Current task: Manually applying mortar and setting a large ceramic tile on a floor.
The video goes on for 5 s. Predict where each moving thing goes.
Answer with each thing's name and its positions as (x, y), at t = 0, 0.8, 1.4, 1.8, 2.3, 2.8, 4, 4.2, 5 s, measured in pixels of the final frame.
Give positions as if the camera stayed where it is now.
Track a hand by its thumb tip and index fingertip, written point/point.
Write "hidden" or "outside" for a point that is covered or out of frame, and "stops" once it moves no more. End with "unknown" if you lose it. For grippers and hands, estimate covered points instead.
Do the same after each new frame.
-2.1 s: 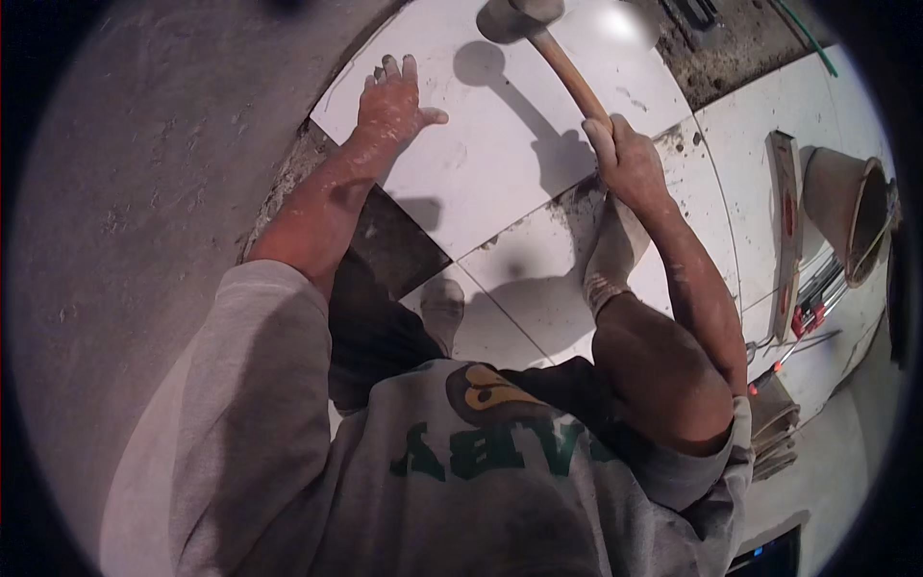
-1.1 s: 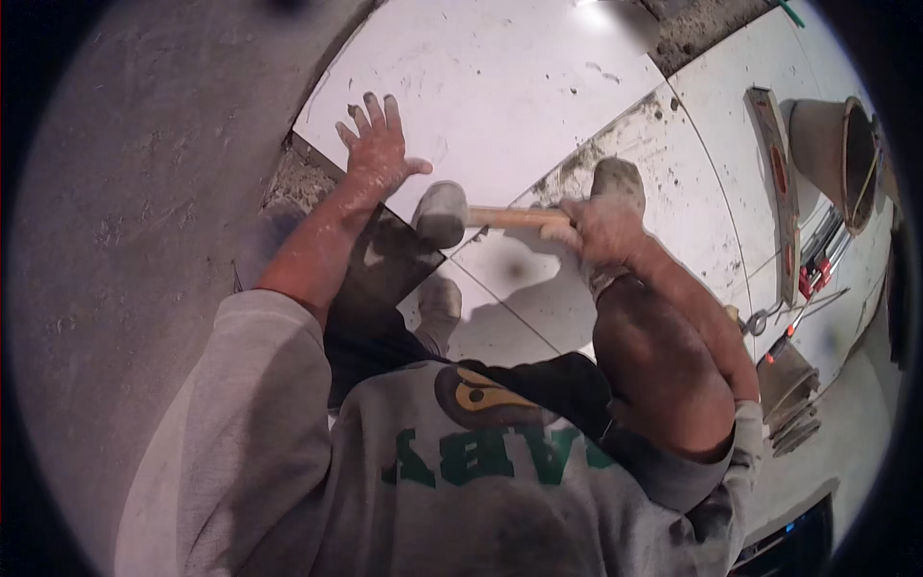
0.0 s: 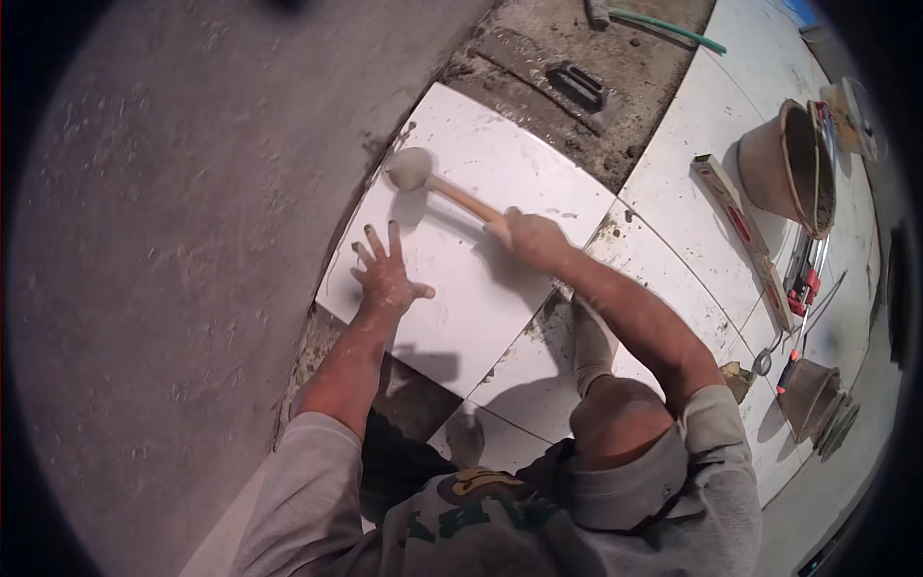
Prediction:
rubber mallet with wooden handle: (444, 189) (433, 239) (640, 220) (723, 304) (726, 325) (737, 360) (724, 348) stops
long spirit level: (747, 242) (747, 242) (747, 242) (747, 242) (747, 242) (747, 242) (614, 264) (575, 229) (571, 224)
left hand: (428, 295)/(389, 223) (425, 296)/(381, 236) (423, 295)/(376, 229) (435, 292)/(401, 227) (547, 286)/(556, 258) (547, 284)/(555, 257) (395, 323)/(359, 330) stops
right hand: (481, 222)/(504, 223) (485, 277)/(508, 271) (635, 273)/(640, 282) (700, 346)/(696, 362) (683, 375)/(679, 389) (709, 347)/(711, 359) (628, 293)/(629, 272) (590, 248)/(586, 235) (647, 265)/(670, 244)

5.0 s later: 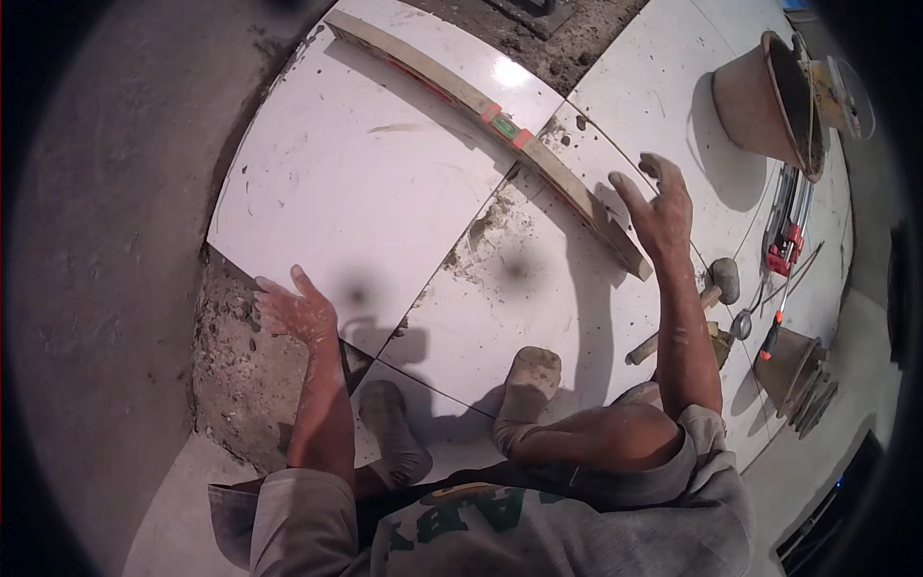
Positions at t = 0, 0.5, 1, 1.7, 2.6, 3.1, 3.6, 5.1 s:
long spirit level: (506, 127) (514, 137) (526, 147) (526, 147) (526, 147) (526, 147) (526, 147) (458, 297)
right hand: (608, 178)/(638, 157) (569, 206)/(584, 188) (586, 200)/(614, 171) (604, 178)/(624, 161) (602, 173)/(618, 159) (614, 176)/(628, 164) (584, 183)/(598, 168) (472, 316)/(473, 298)

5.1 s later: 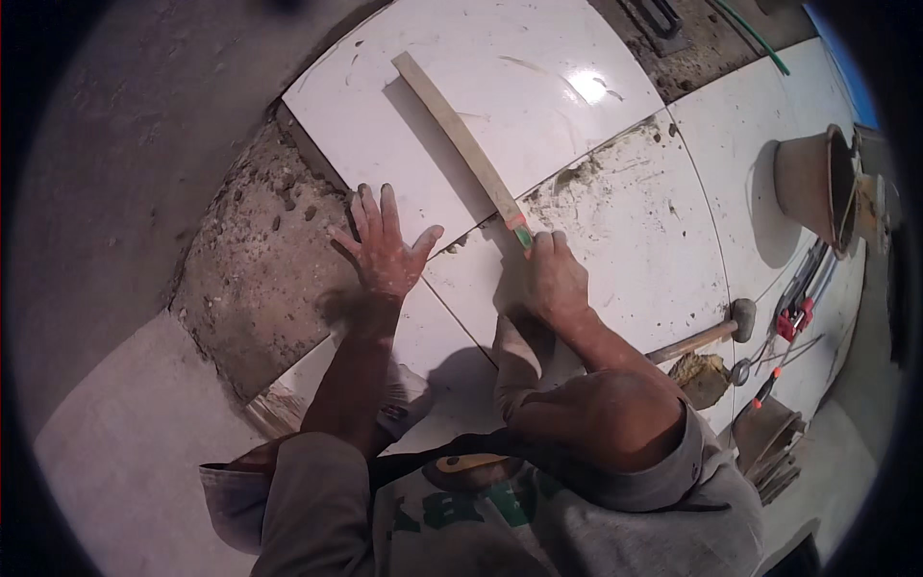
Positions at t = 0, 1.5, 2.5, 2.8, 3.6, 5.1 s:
rubber mallet with wooden handle: (710, 336) (710, 336) (710, 336) (710, 336) (725, 334) (536, 227)
long spirit level: (522, 235) (494, 193) (693, 124) (747, 160) (756, 166) (756, 166)
left hand: (438, 228)/(383, 185) (438, 234)/(369, 195) (485, 224)/(445, 171) (485, 220)/(448, 168) (489, 217)/(464, 160) (472, 217)/(455, 161)
right hand: (528, 259)/(535, 242) (611, 208)/(622, 213) (682, 189)/(694, 193) (737, 182)/(750, 191) (713, 322)/(709, 336) (536, 251)/(556, 256)

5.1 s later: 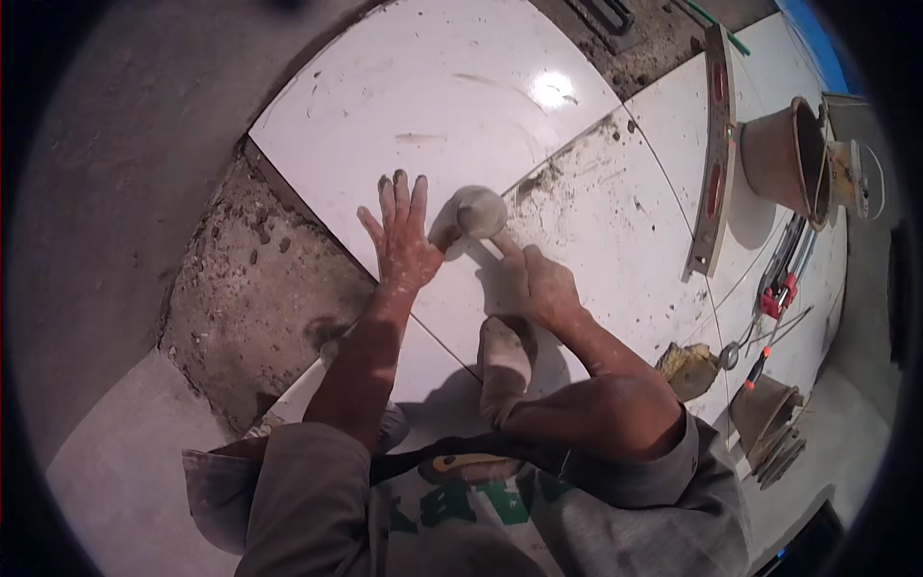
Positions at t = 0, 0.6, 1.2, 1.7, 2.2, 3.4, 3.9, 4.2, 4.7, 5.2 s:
rubber mallet with wooden handle: (502, 239) (488, 255) (478, 277) (541, 237) (558, 192) (511, 246) (612, 162) (564, 204) (483, 252) (577, 314)
left hand: (441, 235)/(419, 182) (416, 262)/(365, 229) (414, 263)/(365, 226) (431, 244)/(394, 199) (465, 213)/(439, 169) (431, 245)/(405, 205) unknown
right hand: (505, 263)/(526, 265) (499, 274)/(515, 270) (490, 287)/(503, 279) (534, 262)/(547, 265) (553, 217)/(562, 226) (517, 273)/(531, 272) (589, 191)/(590, 202) (563, 227)/(570, 237) (503, 288)/(520, 280) (591, 301)/(606, 312)

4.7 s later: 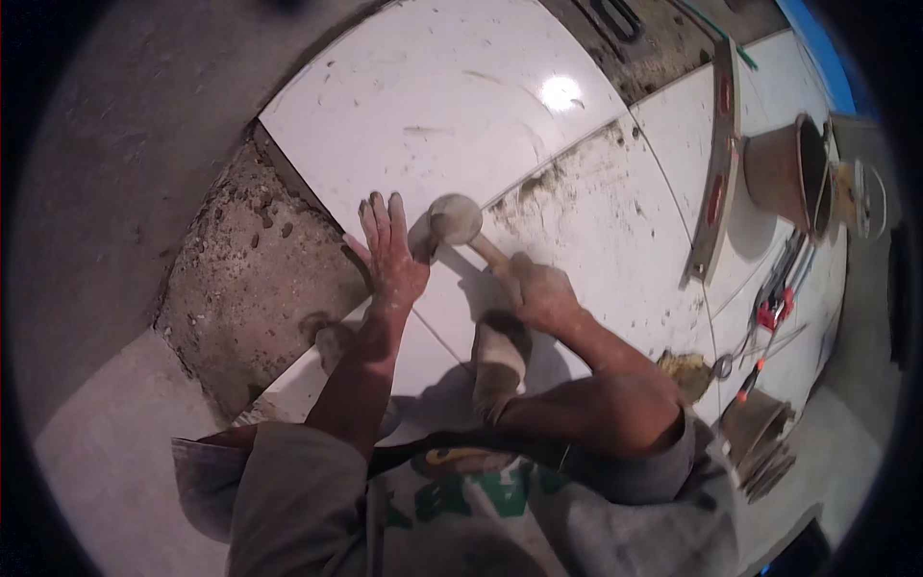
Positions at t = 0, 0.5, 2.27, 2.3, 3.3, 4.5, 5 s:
rubber mallet with wooden handle: (483, 247) (572, 318) stops
dirty yellow sponge: (685, 375) (685, 375) (665, 111) (662, 112) (478, 209) (393, 224) (644, 191)
left hand: (431, 241)/(393, 198) (412, 240)/(344, 206) (275, 181)/(269, 157) (256, 194)/(250, 168) (263, 168)/(258, 127) (341, 131)/(337, 87) (306, 156)/(306, 111)
right hand: (501, 283)/(518, 278) (588, 302)/(603, 315) (660, 124)/(687, 99) (656, 125)/(681, 100) (475, 238)/(509, 202) (400, 241)/(409, 198) (649, 212)/(656, 187)

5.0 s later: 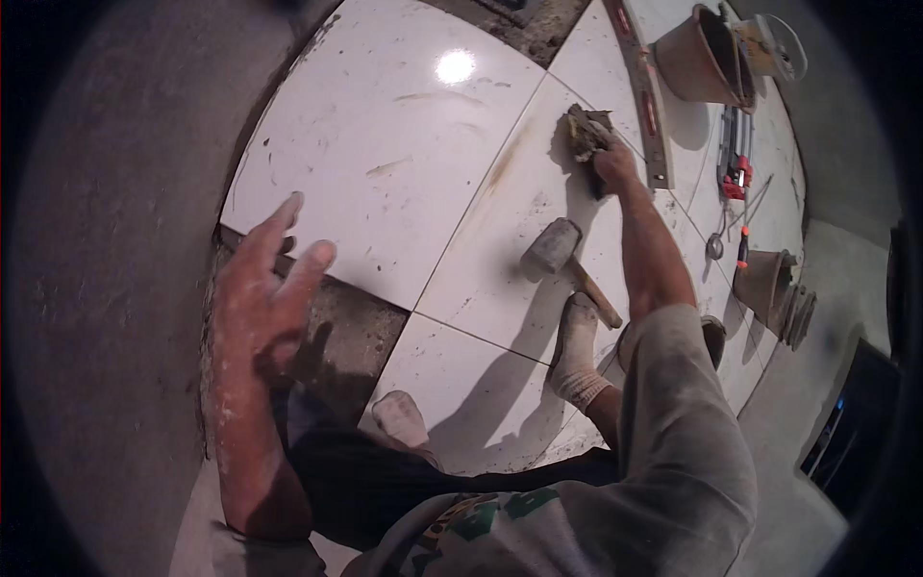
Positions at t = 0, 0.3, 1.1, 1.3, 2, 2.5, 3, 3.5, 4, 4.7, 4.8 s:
long spirit level: (643, 84) (643, 84) (643, 84) (643, 84) (643, 84) (643, 84) (643, 84) (635, 59) (505, 119) stops
dirty yellow sponge: (587, 134) (542, 200) (444, 41) (351, 68) (438, 122) (382, 218) (331, 325) stops
left hand: (322, 244)/(289, 202) (448, 255)/(417, 213) (301, 394)/(256, 336) (309, 408)/(263, 347) (348, 375)/(314, 307) (413, 331)/(388, 265) (344, 353)/(298, 306) (395, 403)/(340, 366) (433, 449)/(380, 404) (426, 470)/(363, 423) (420, 470)/(360, 423)
right hand: (597, 149)/(593, 124) (563, 205)/(552, 182) (444, 49)/(450, 17) (352, 82)/(346, 51) (436, 134)/(425, 110) (362, 342)/(365, 330) (655, 131)/(678, 125) (632, 109)/(644, 108) (547, 167)/(557, 152) (581, 143)/(598, 123) (607, 131)/(620, 122)

